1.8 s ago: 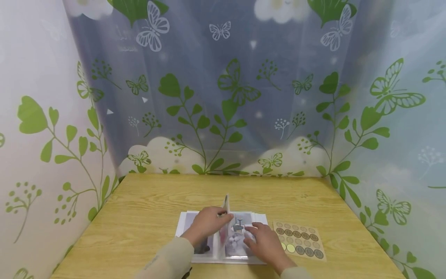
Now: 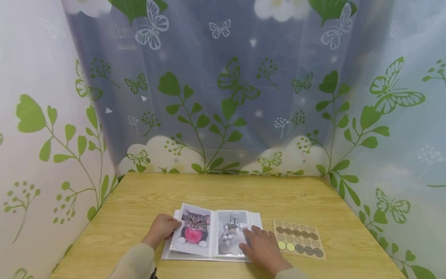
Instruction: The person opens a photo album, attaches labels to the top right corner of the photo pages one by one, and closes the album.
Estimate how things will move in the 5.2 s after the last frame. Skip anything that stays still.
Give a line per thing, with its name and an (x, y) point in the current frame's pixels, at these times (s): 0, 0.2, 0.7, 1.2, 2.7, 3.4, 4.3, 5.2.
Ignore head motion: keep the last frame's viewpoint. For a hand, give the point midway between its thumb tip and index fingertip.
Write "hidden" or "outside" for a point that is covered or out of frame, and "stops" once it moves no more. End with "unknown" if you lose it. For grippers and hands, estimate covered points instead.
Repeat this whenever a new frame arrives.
left hand: (181, 221) (181, 224) (180, 226) (178, 226) (229, 215) (268, 227) (272, 234) (270, 227)
right hand: (241, 232) (241, 232) (242, 232) (243, 232) (303, 227) (318, 236) (315, 240) (312, 231)

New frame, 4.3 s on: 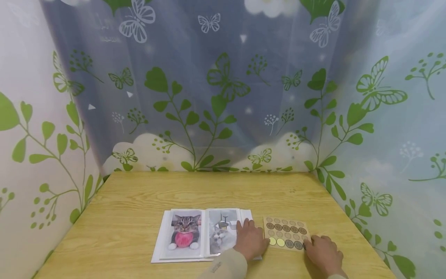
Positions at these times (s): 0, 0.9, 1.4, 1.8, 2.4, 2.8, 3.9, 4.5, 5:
brown sheet of gold stickers: (286, 234) (283, 229) (277, 219) (274, 217) (272, 216) (271, 214) (270, 209) (265, 210) (262, 214)
left hand: (263, 231) (260, 224) (254, 215) (252, 213) (251, 212) (251, 210) (256, 210) stops
right hand: (304, 235) (301, 226) (297, 219) (294, 217) (292, 218) (292, 217) (289, 215) (286, 216) (271, 214)

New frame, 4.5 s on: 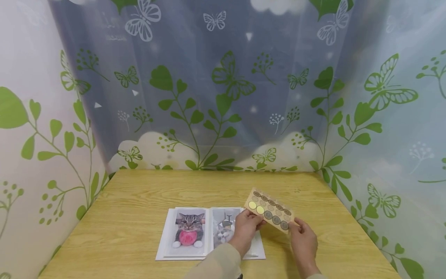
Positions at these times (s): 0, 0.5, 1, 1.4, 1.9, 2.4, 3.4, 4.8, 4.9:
brown sheet of gold stickers: (270, 210) (266, 214) (261, 211) (262, 211) (264, 212) (264, 213) (263, 213) (271, 229) (272, 232)
round gold sticker: hidden hidden hidden hidden hidden hidden (266, 224) (277, 223) (277, 223)
left hand: (261, 210) (259, 211) (258, 213) (259, 216) stops
right hand: (291, 216) (275, 214) (263, 216) (260, 218) (261, 219) (265, 218) (264, 219) (278, 218) (278, 217)

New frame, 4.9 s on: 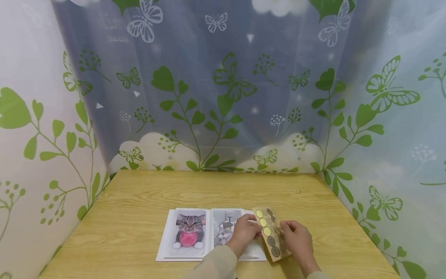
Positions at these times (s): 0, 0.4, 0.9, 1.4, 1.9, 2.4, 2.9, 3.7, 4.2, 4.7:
round gold sticker: (278, 225) (277, 224) (271, 224) (263, 223) (253, 221) (243, 218) (232, 215) (217, 209) (208, 208) (206, 207)
left hand: (259, 220) (258, 217) (246, 216) (226, 216) (202, 221) (192, 228) (187, 231) stops
right hand: (279, 219) (278, 219) (271, 220) (264, 218) (255, 215) (245, 212) (233, 210) (218, 204) (209, 203) (207, 203)

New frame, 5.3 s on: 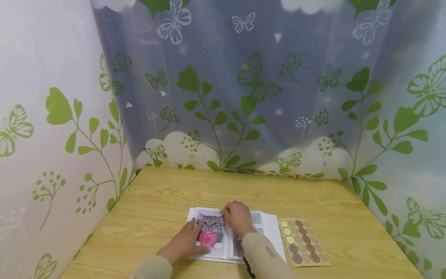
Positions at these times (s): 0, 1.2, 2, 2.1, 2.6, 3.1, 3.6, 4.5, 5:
right hand: (223, 207) (222, 212) (220, 217) (220, 217) (224, 216) (219, 214) (216, 214) (216, 218) (217, 218)

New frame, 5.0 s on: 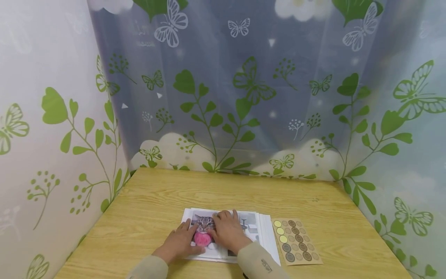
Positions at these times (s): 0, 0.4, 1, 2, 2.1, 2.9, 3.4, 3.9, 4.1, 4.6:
right hand: (212, 218) (213, 218) (216, 218) (210, 217) (210, 217) (214, 218) (219, 220) (226, 221) (228, 222) (236, 225)

